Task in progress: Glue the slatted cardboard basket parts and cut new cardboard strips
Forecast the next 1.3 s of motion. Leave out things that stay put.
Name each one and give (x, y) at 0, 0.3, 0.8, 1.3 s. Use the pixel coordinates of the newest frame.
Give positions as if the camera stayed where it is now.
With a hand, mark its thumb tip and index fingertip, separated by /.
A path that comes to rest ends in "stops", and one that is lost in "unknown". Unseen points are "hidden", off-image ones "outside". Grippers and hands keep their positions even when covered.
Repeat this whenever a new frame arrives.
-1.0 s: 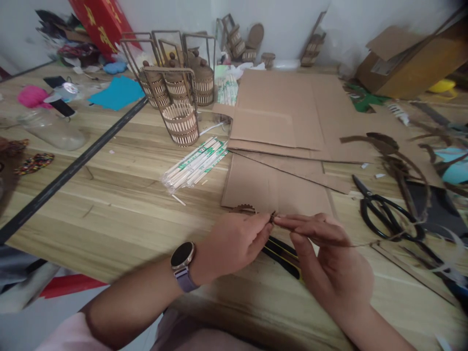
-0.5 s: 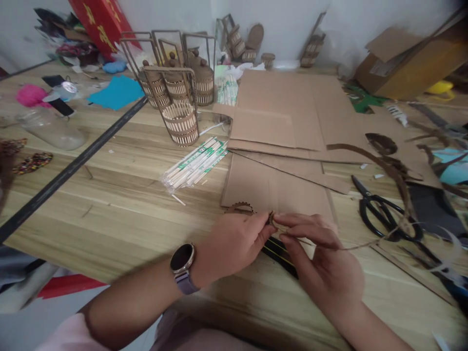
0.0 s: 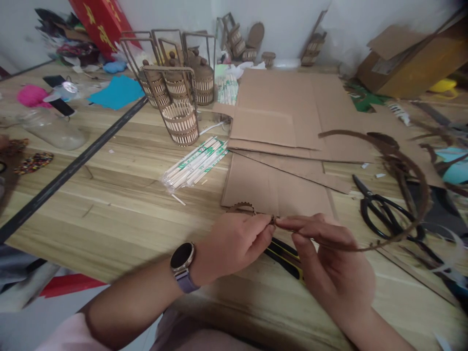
long curled cardboard strip: (358, 249) (352, 253) (327, 210) (348, 244)
left hand: (273, 226)/(265, 240) (272, 223)/(271, 226) (270, 222)/(271, 227) (288, 246)/(270, 240)
right hand: (291, 233)/(294, 236) (287, 233)/(291, 240) (321, 207)/(322, 214) (293, 227)/(292, 231)

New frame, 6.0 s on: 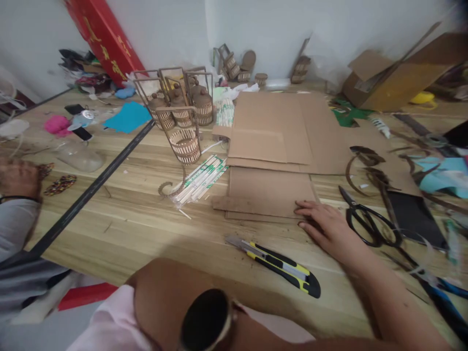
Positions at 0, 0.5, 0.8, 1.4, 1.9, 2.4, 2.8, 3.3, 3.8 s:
straight flat cardboard strip: (262, 208) (277, 209) (272, 209) stops
right hand: (300, 222)/(293, 215) (308, 217)/(302, 210) (307, 216)/(301, 210) (323, 219)/(311, 212) (329, 219)/(314, 213) stops

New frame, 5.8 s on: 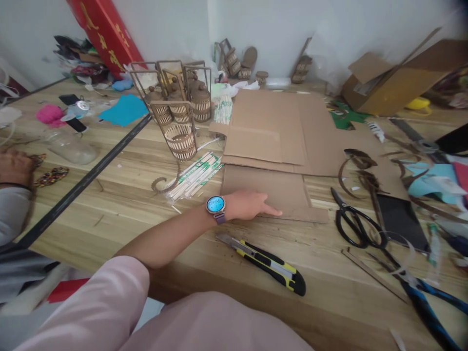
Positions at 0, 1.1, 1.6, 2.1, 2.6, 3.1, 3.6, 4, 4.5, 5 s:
straight flat cardboard strip: (276, 213) (271, 210) (276, 212) (272, 214) (273, 213) (272, 212) (273, 212) (268, 212) stops
large folded cardboard sheet: (285, 131) (285, 131) (285, 131) (286, 129) (293, 123) (290, 125) stops
black and clear pen: hidden hidden hidden hidden hidden hidden (284, 173) (322, 215) stops
left hand: (256, 206)/(279, 215) (254, 205)/(278, 215) (259, 208)/(279, 215) (263, 210)/(281, 215) (262, 210)/(281, 215) (263, 211)/(282, 215) (260, 209)/(280, 215) (257, 207)/(278, 213) (235, 215)/(252, 208) (234, 212)/(251, 209)

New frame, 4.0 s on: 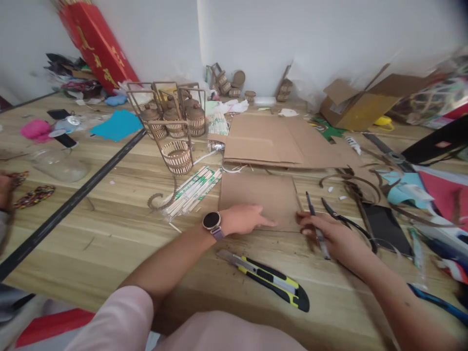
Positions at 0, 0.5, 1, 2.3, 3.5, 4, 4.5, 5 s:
black and clear pen: (317, 225) (316, 227) (316, 227) hidden (317, 222) (305, 225) stops
left hand: (255, 220)/(275, 225) (233, 229)/(250, 221) (232, 226)/(250, 222) (241, 222)/(246, 226) unknown
right hand: (305, 227)/(301, 229) (307, 228)/(301, 231) (313, 233)/(309, 239) unknown

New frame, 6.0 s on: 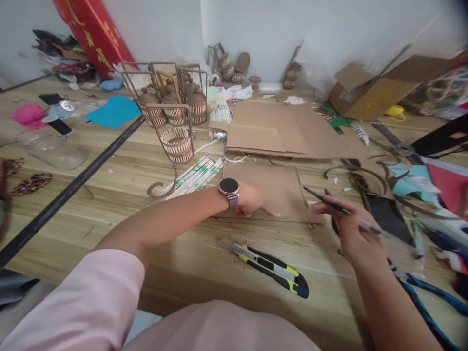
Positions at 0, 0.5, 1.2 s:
black and clear pen: (355, 217) (312, 230) (297, 229)
right hand: (337, 210)/(319, 201) (279, 223)/(278, 227) (269, 221)/(268, 226)

